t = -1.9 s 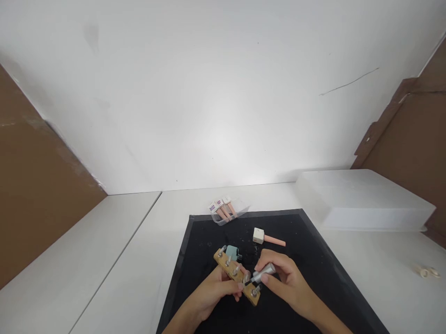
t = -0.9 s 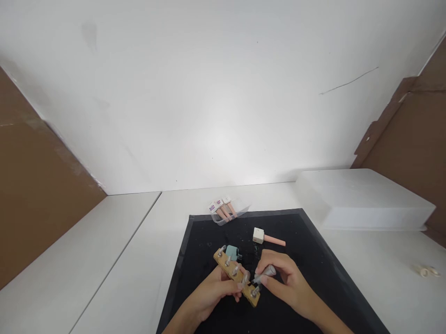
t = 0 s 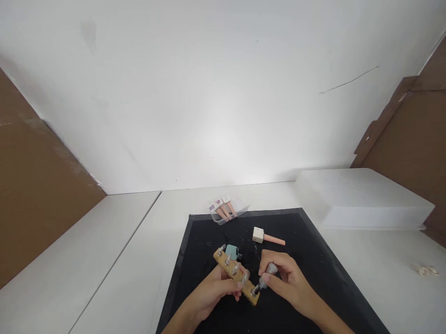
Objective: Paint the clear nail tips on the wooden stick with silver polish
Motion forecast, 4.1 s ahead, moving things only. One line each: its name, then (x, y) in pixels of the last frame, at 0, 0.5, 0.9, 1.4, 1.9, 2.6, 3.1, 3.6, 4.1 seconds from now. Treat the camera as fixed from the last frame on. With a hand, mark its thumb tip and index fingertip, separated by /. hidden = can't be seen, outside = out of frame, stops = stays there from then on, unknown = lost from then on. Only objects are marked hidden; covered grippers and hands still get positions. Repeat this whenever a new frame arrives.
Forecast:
wooden stick with clear nail tips: (236, 276) (236, 277) (236, 278) (240, 281) (241, 282) (241, 283) stops
silver nail polish brush cap: (267, 276) (267, 274) (272, 267) (259, 276) (257, 279) (258, 279) (260, 273) (259, 276) (259, 279)
left hand: (244, 286)/(246, 274) (245, 289)/(247, 275) (244, 292)/(246, 277) (249, 298)/(248, 282) (251, 299)/(248, 283) (249, 303)/(247, 285) stops
right hand: (261, 273)/(262, 281) (260, 269)/(262, 278) (264, 261)/(270, 274) (259, 279)/(251, 275) (255, 284)/(247, 277) (255, 283)/(248, 280) (258, 274)/(253, 274) (257, 281)/(250, 279) (256, 284)/(249, 282)

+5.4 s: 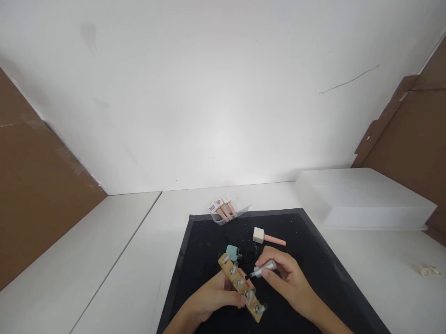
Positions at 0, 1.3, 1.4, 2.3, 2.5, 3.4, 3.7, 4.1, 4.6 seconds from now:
wooden stick with clear nail tips: (240, 286) (242, 284) (242, 284) (242, 287) (242, 288) (243, 291) (241, 296) stops
left hand: (248, 305)/(249, 285) (249, 303)/(248, 284) (249, 303)/(248, 284) (250, 304)/(249, 285) (250, 302)/(250, 285) (250, 305)/(250, 287) (250, 310)/(250, 290) (251, 318)/(253, 299) (252, 317)/(254, 302)
right hand: (260, 266)/(256, 269) (257, 278)/(252, 282) (257, 276)/(252, 280) (260, 272)/(256, 276) (260, 270)/(256, 275) (259, 264)/(259, 272) (266, 258)/(262, 260) (262, 267)/(258, 271) (260, 270)/(256, 272)

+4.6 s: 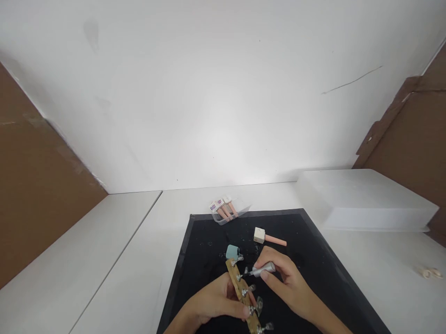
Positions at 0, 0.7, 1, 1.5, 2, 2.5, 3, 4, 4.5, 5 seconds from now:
wooden stick with clear nail tips: (243, 296) (243, 296) (243, 296) (242, 297) (243, 298) (244, 301) (244, 305) stops
silver nail polish brush cap: (263, 269) (265, 269) (265, 268) (265, 267) (265, 265) (266, 260) (266, 261) (263, 267) (265, 270) (266, 270)
left hand: (251, 316)/(254, 301) (251, 314)/(253, 303) (250, 313)/(252, 304) (250, 315)/(253, 306) (250, 320)/(253, 304) (249, 327)/(253, 308) outside/(257, 318) outside/(262, 325) stops
right hand: (260, 270)/(256, 272) (260, 269)/(256, 273) (260, 267)/(257, 271) (260, 267)/(257, 269) (260, 265)/(256, 267) (261, 259)/(258, 261) (266, 258)/(259, 261) (260, 266)/(256, 268) (260, 269)/(257, 272) (261, 268)/(259, 272)

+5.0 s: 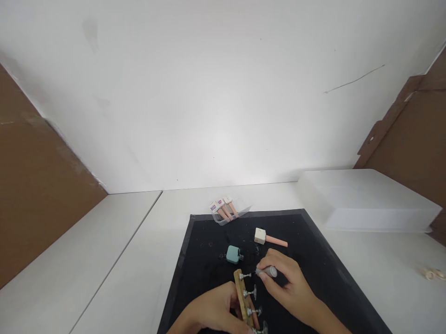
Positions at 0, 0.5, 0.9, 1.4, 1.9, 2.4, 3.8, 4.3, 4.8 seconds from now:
wooden stick with clear nail tips: (245, 308) (245, 310) (247, 311) (246, 312) (244, 304) (237, 283) (236, 281) stops
silver nail polish brush cap: (267, 272) (268, 271) (267, 271) (268, 268) (269, 264) (271, 262) (272, 270) stops
left hand: outside/(260, 326) outside/(260, 328) outside/(264, 328) outside/(262, 320) (251, 330)/(258, 305) (244, 298)/(247, 282) (240, 287)/(243, 278) (241, 285)/(244, 277) (241, 282)/(241, 276)
right hand: (262, 270)/(259, 274) (262, 269)/(259, 273) (262, 269)/(260, 274) (262, 266)/(261, 271) (265, 259)/(262, 264) (267, 255)/(264, 263) (266, 264)/(265, 273) (264, 262)/(265, 271) (265, 262)/(268, 275)

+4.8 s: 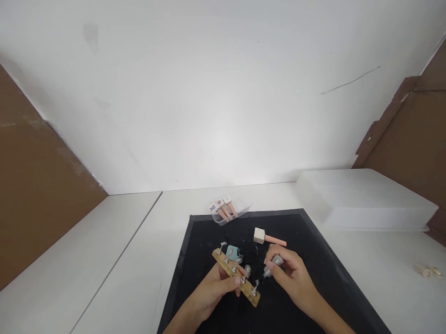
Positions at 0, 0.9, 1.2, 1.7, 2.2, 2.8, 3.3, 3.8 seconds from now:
left hand: (242, 280)/(242, 274) (239, 279)/(241, 273) (244, 287)/(245, 278) (247, 290)/(247, 280) stops
right hand: (266, 259)/(269, 272) (266, 257)/(270, 269) (271, 252)/(268, 261) (267, 264)/(261, 269) (265, 266)/(261, 272) (269, 262)/(263, 268) (265, 267)/(261, 273) (265, 267)/(263, 275)

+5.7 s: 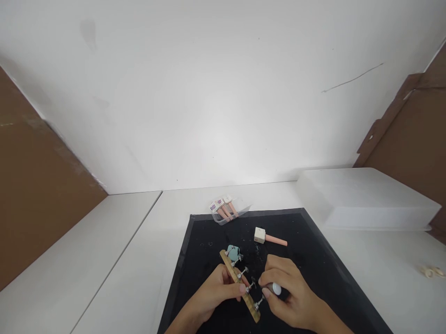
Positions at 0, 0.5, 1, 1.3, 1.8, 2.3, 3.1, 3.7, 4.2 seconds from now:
wooden stick with clear nail tips: (240, 285) (240, 286) (240, 287) (240, 292) (242, 294) (239, 290) (235, 285) (237, 280) (238, 277)
silver nail polish brush cap: (273, 289) (273, 288) (272, 284) (274, 266) (266, 273) (271, 262) (267, 272) (270, 261) (268, 279)
left hand: (249, 289)/(251, 287) (249, 291)/(249, 285) (247, 294)/(247, 284) (249, 301)/(248, 289) (251, 305)/(250, 290) (247, 298)/(247, 288) (237, 287)/(240, 278) (245, 289)/(248, 276) (247, 287)/(248, 268)
right hand: (265, 285)/(261, 292) (267, 286)/(261, 292) (266, 283)/(261, 289) (267, 262)/(266, 270) (260, 266)/(261, 277) (267, 256)/(264, 263) (265, 270)/(261, 276) (270, 257)/(262, 260) (264, 279)/(260, 282)

